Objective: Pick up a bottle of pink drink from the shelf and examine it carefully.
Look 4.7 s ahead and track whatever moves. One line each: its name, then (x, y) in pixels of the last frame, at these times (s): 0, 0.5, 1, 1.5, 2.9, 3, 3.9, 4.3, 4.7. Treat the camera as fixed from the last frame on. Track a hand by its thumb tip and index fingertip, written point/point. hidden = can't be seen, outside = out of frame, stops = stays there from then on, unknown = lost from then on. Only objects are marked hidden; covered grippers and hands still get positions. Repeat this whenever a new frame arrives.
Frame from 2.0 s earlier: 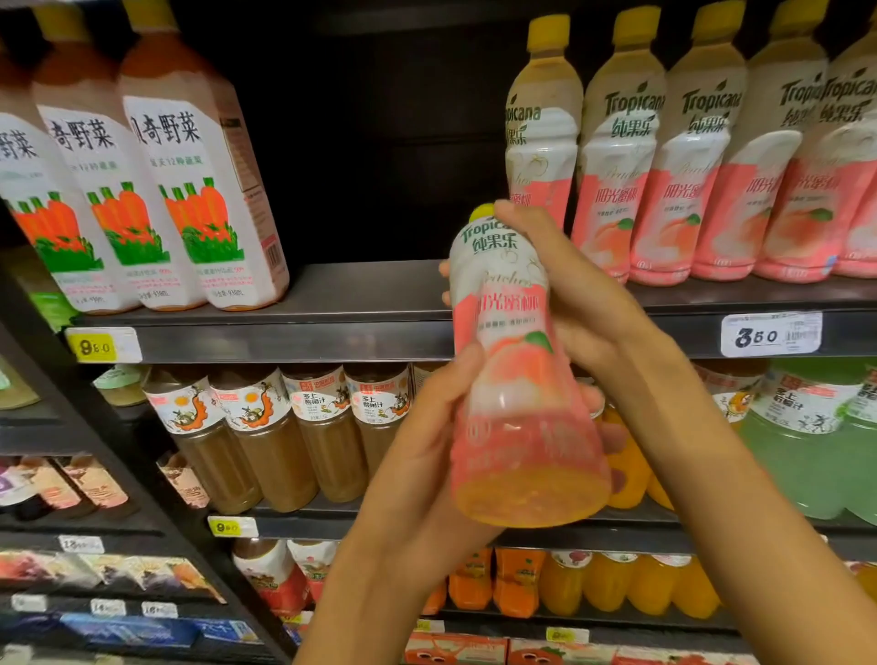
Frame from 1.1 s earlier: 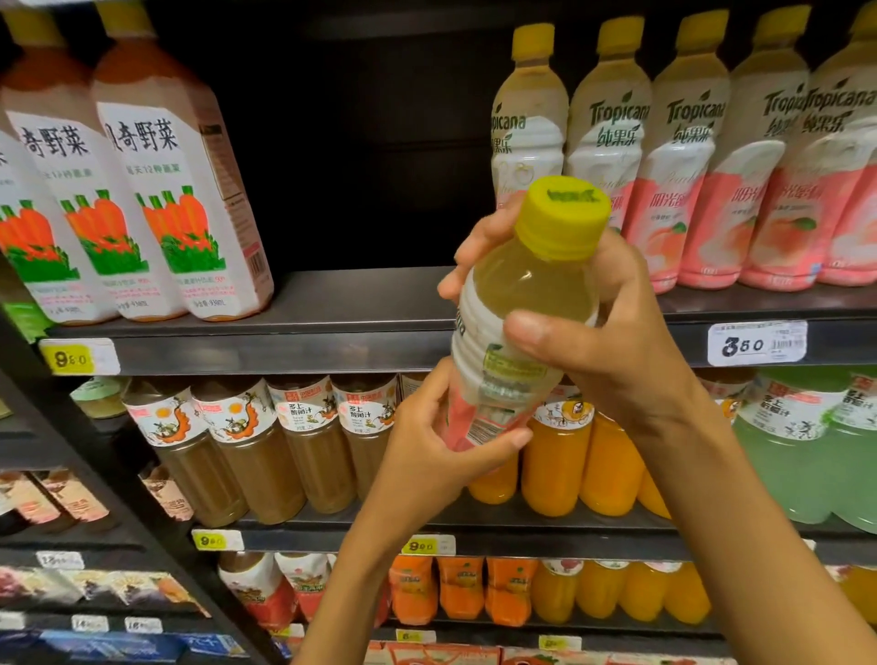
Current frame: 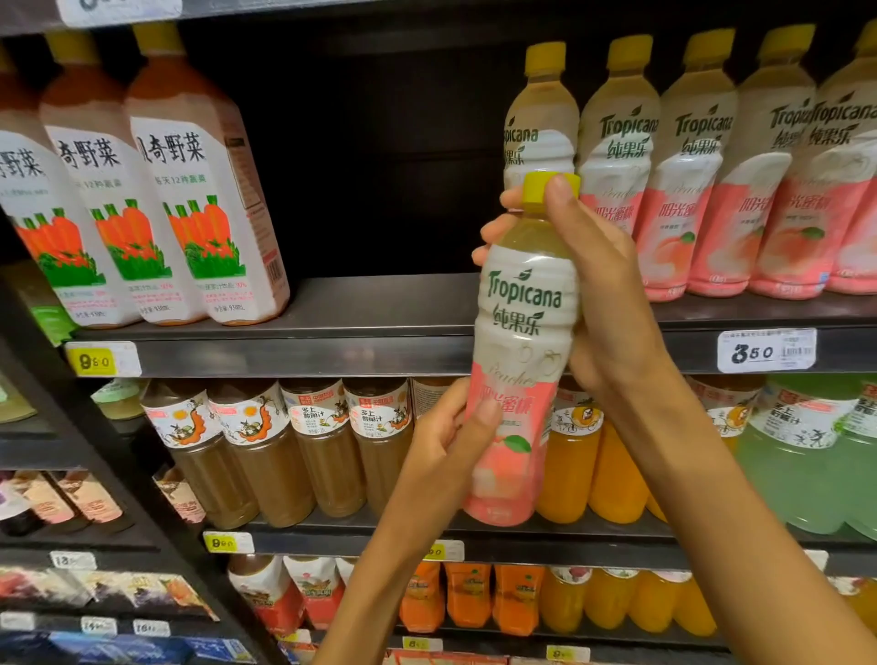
pink Tropicana peach drink bottle: (521, 354) (500, 329) (525, 321) (554, 305) (523, 363) (519, 356) (457, 197) (440, 192) (456, 194)
left hand: (516, 408)/(525, 378) (534, 382)/(516, 366) (515, 387)/(531, 371) (539, 414)/(522, 358) (551, 437)/(519, 379) (539, 424)/(521, 377) (488, 292)/(461, 240) (472, 277)/(439, 227) (479, 274)/(447, 230)
right hand: (541, 187)/(497, 206) (508, 191)/(492, 179) (538, 165)/(488, 191) (577, 136)/(524, 156) (535, 197)/(473, 196) (533, 168)/(468, 182) (433, 113)/(449, 87) (433, 136)/(437, 117) (436, 157)/(471, 127)

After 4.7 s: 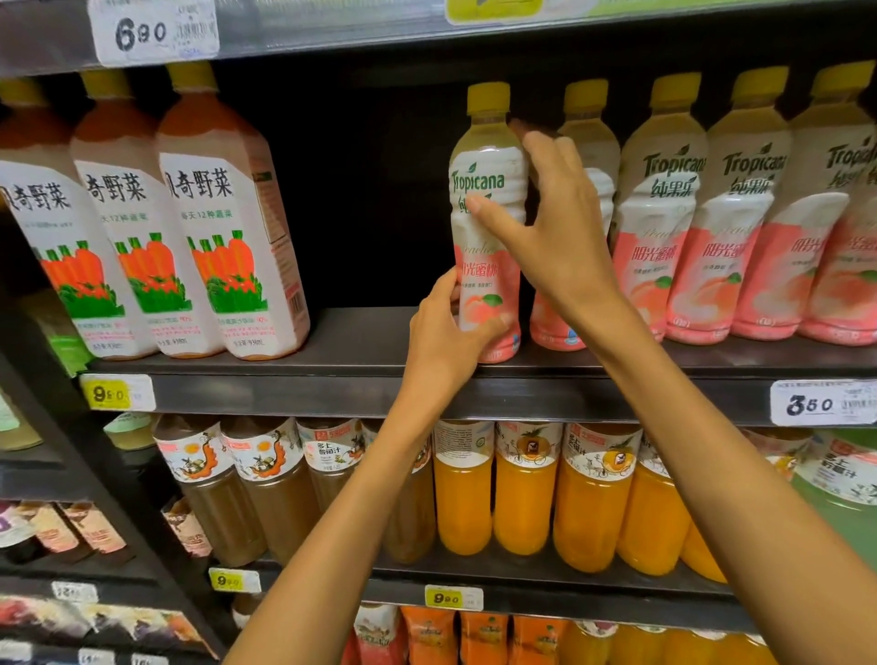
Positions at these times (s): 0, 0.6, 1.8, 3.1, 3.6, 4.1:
pink Tropicana peach drink bottle: (589, 206) (589, 206) (636, 229) (746, 469) (698, 421) (672, 435)
left hand: (510, 312)/(475, 265) (515, 308)/(473, 267) (618, 354)/(566, 285) (740, 489)/(791, 495) (668, 469)/(673, 449) (676, 513)/(622, 422)
right hand: (471, 194)/(506, 164) (477, 192)/(501, 161) (600, 165)/(630, 118) (627, 257)/(598, 304) (643, 219)/(618, 242) (634, 246)/(600, 295)

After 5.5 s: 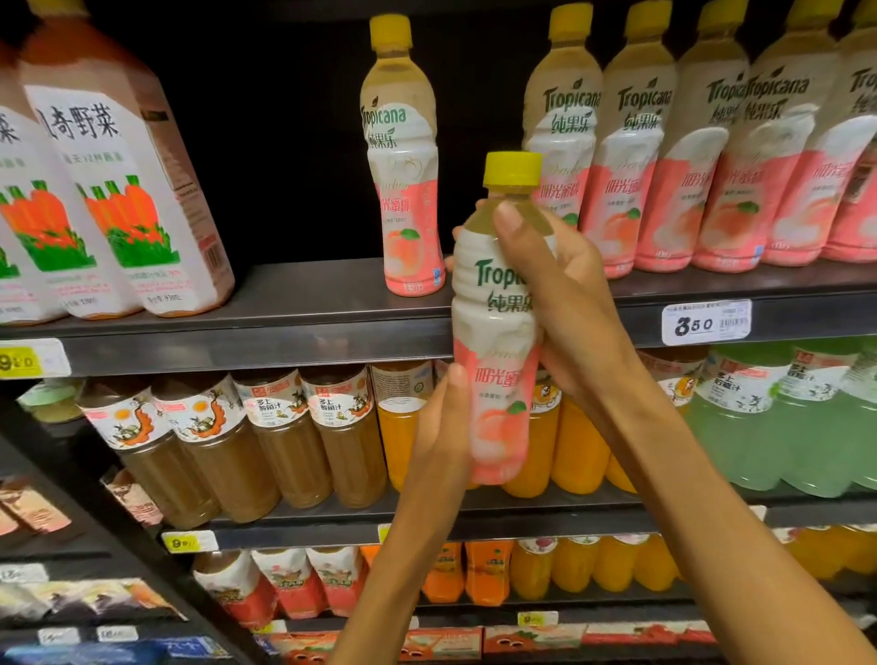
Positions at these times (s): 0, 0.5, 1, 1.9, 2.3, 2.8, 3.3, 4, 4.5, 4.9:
pink Tropicana peach drink bottle: (500, 322) (509, 336) (500, 343) (526, 307) (510, 336) (537, 354) (514, 326) (507, 333) (514, 311) (502, 239)
left hand: (466, 367)/(515, 373) (454, 365)/(518, 370) (452, 366)/(547, 404) (564, 409)/(523, 348) (530, 401)/(505, 332) (584, 470)/(559, 380) (475, 355)/(550, 377) (473, 345)/(524, 340) (544, 373)/(566, 348) (499, 327)/(498, 286)
right hand: (492, 217)/(471, 224) (492, 218)/(472, 220) (500, 204)/(445, 221) (508, 225)/(499, 190) (473, 349)/(464, 269) (520, 214)/(473, 234) (535, 149)/(469, 185) (481, 193)/(473, 218) (482, 172)/(474, 194) (504, 115)/(484, 107)

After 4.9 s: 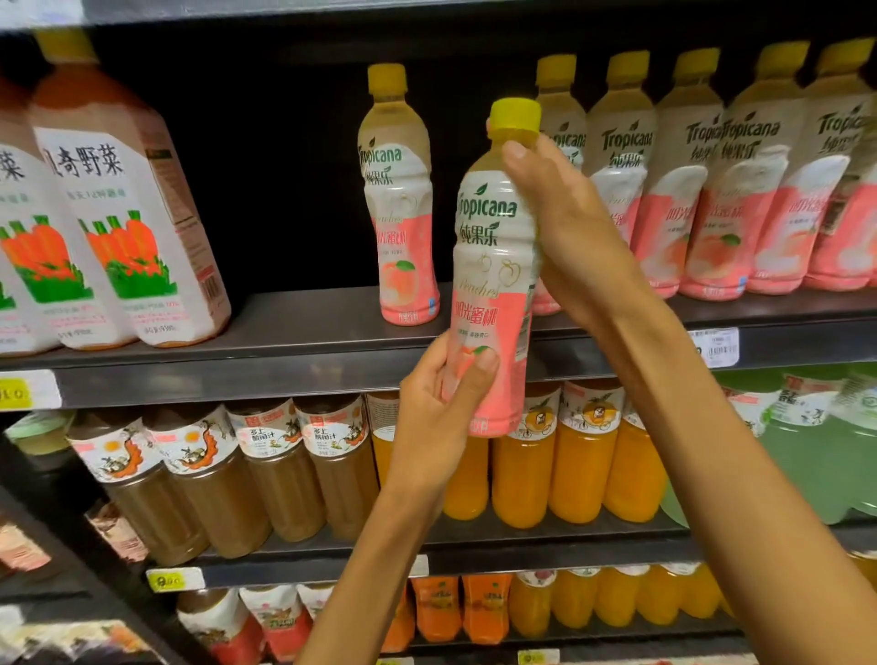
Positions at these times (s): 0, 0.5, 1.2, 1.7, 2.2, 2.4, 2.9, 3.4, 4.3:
pink Tropicana peach drink bottle: (495, 274) (482, 201) (474, 203) (468, 195) stops
pink Tropicana peach drink bottle: (560, 144) (560, 144) (560, 144) (560, 144) (560, 144) (560, 144) (578, 196) (569, 332) (708, 350)
left hand: (493, 360)/(491, 319) (487, 274)/(460, 246) (488, 292)/(446, 255) (479, 292)/(443, 245) (496, 287)/(476, 238) (516, 295)/(508, 256) (595, 311)/(523, 233) (623, 440)/(593, 385) (700, 349)/(728, 399)
right hand: (495, 159)/(476, 150) (507, 88)/(494, 83) (478, 140)/(499, 105) (471, 170)/(494, 124) (527, 137)/(577, 136) (525, 133)/(586, 118) (546, 125)/(575, 79) (573, 167)/(523, 185) (715, 178)/(667, 218)

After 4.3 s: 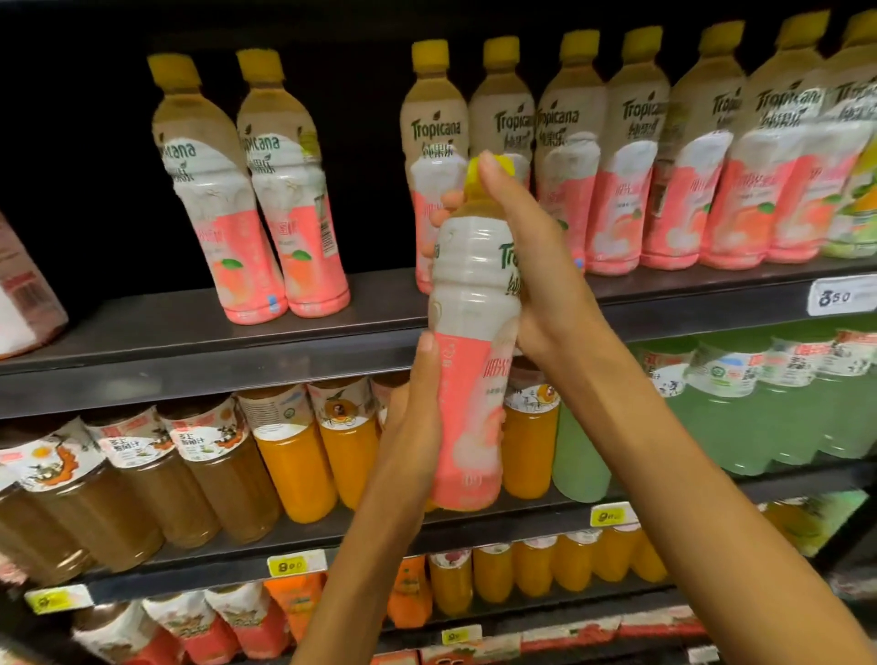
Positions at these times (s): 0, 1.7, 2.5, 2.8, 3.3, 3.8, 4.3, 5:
pink Tropicana peach drink bottle: (474, 336) (422, 385) (408, 352) (413, 369) (438, 374) (432, 386) (444, 380) (436, 401)
left hand: (439, 336)/(507, 381) (402, 385)/(480, 361) (458, 415)/(423, 358) (444, 414)/(398, 344) (472, 435)/(418, 356) (459, 425)/(472, 418) (414, 392)/(503, 440) (405, 395)/(498, 444)
right hand: (470, 168)/(437, 208) (396, 244)/(388, 281) (365, 300)/(374, 247) (369, 377)/(377, 305) (413, 329)/(392, 322) (425, 246)/(397, 250) (462, 222)/(386, 251) (439, 234)/(386, 268)

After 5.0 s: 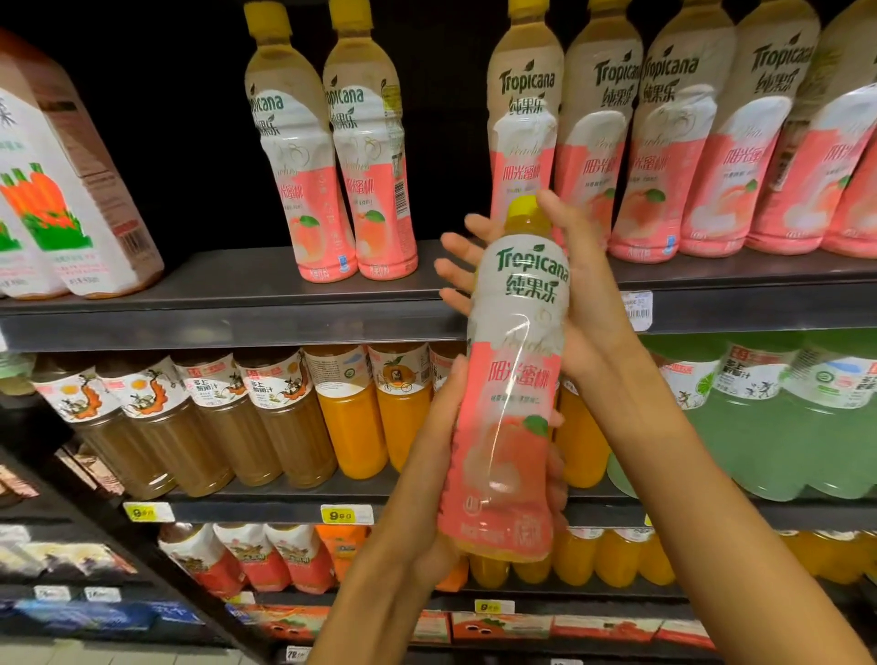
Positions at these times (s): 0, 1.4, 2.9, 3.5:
left hand: (477, 361)/(570, 423) (550, 432)/(541, 410) (485, 415)/(528, 404) (508, 423)/(551, 422)
right hand: (526, 193)/(464, 228) (503, 203)/(484, 235) (515, 215)/(455, 225) (514, 191)/(456, 216)

